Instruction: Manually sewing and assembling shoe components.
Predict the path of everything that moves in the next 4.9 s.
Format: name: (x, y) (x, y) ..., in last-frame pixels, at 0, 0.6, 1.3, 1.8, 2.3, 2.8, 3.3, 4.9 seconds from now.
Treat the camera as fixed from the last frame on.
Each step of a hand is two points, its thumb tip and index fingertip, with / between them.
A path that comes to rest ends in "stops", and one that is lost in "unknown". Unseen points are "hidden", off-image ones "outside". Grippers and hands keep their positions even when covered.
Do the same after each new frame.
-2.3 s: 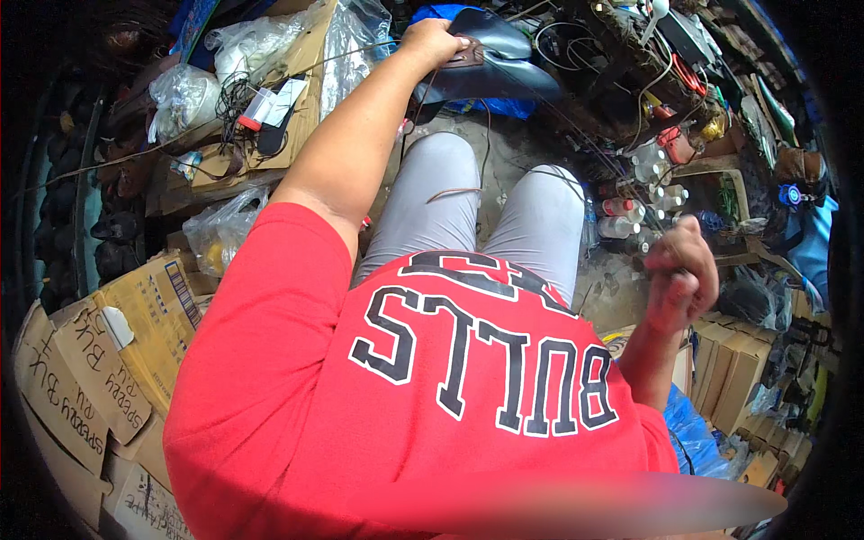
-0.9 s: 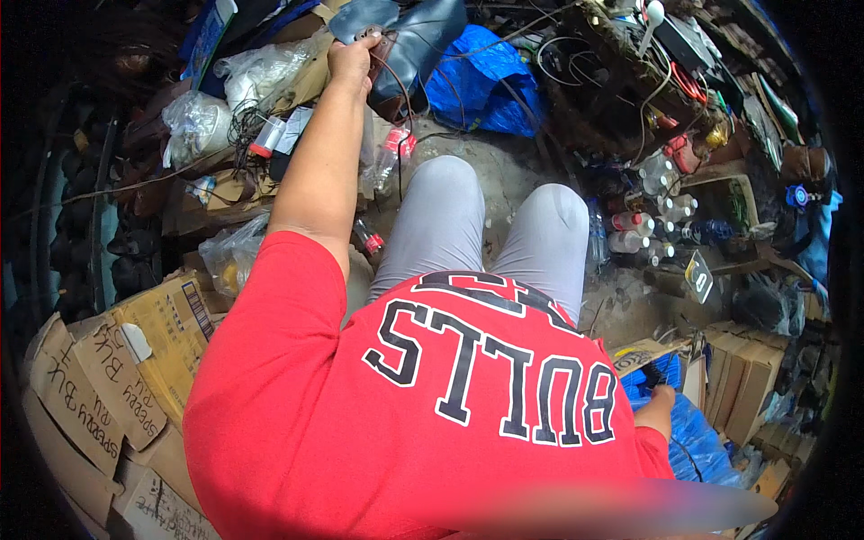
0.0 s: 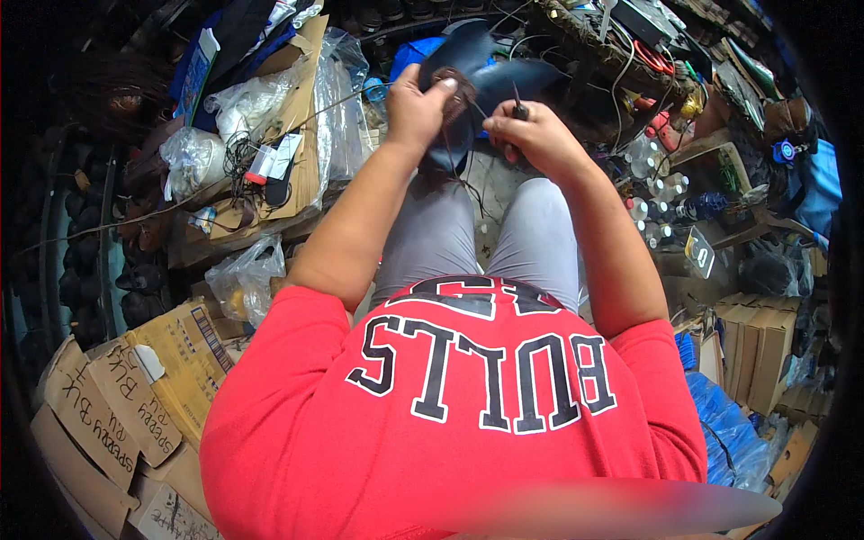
dark leather shoe upper: (468, 84) (409, 75) (481, 83) (489, 82) (393, 42) (492, 221) (454, 203) (454, 203)
dark-handled awl: (518, 108) (696, 266) (530, 118) (528, 118) (729, 288) (727, 275) (731, 281) (439, 210)
long brown leather lace: (475, 108) (516, 229) (493, 119) (489, 110) (516, 154) (569, 243) (567, 256) (360, 93)
left hand: (452, 82)/(447, 76) (398, 68)/(396, 69) (477, 84)/(471, 73) (465, 76)/(459, 68) (388, 44)/(377, 43) (480, 276)/(482, 266) (517, 240)/(536, 157) unknown
right hand: (483, 124)/(497, 136) (688, 259)/(687, 250) (497, 112)/(499, 123) (494, 119)/(501, 131) (730, 271)/(716, 272) (754, 254)/(744, 223) (754, 250)/(737, 208) (405, 233)/(382, 178)

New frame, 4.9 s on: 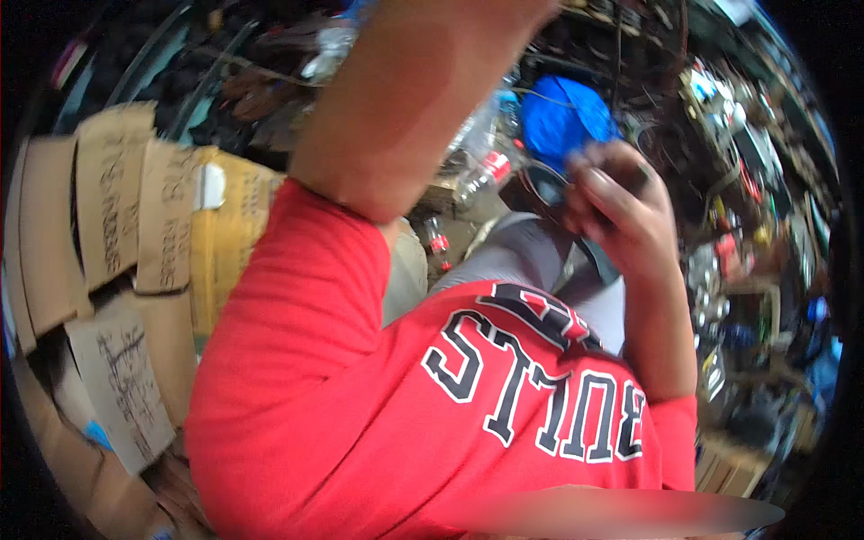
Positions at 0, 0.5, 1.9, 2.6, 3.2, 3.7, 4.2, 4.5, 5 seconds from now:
dark-handled awl: (624, 182) (691, 290) hidden hidden hidden hidden hidden hidden hidden
long brown leather lace: (617, 81) (545, 77) (604, 300) (599, 303) (590, 306) (603, 303) (612, 298) (625, 294) (634, 290)
white plastic spoon: (732, 125) (732, 125) (732, 125) (732, 125) (732, 125) (732, 122) (736, 128) (738, 130) (761, 135)
right hand: (604, 181)/(583, 143) (667, 300)/(664, 295) (587, 360)/(600, 364) (597, 357)/(610, 365) (721, 223)/(728, 219) (724, 128)/(730, 137) (724, 133)/(731, 142) (726, 133)/(731, 142) (750, 128)/(748, 135)

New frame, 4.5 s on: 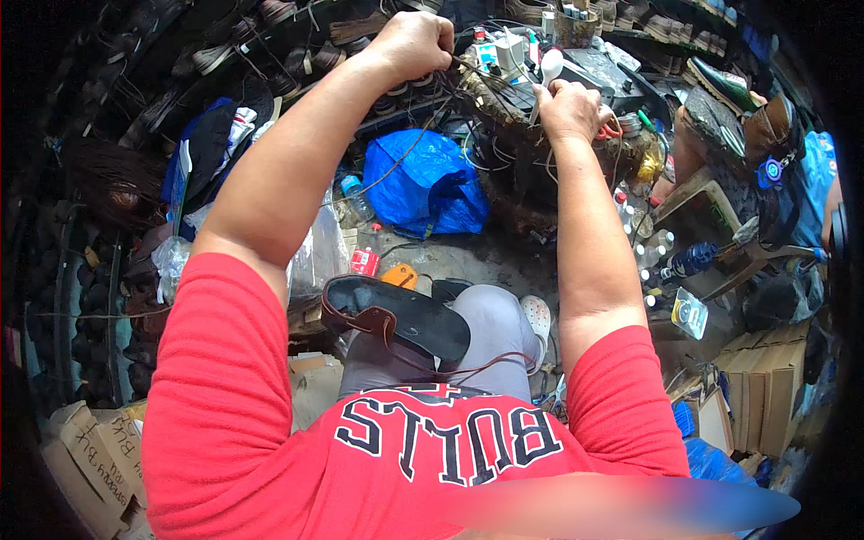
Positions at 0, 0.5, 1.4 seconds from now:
long brown leather lace: (486, 364) (483, 366) (472, 385)
white plastic spoon: (549, 70) (578, 53) (529, 60)
left hand: (444, 58)/(446, 49) (413, 66)/(420, 55) (389, 114)/(400, 99)
right hand: (536, 88)/(551, 90) (558, 58)/(565, 66) (530, 101)/(539, 60)

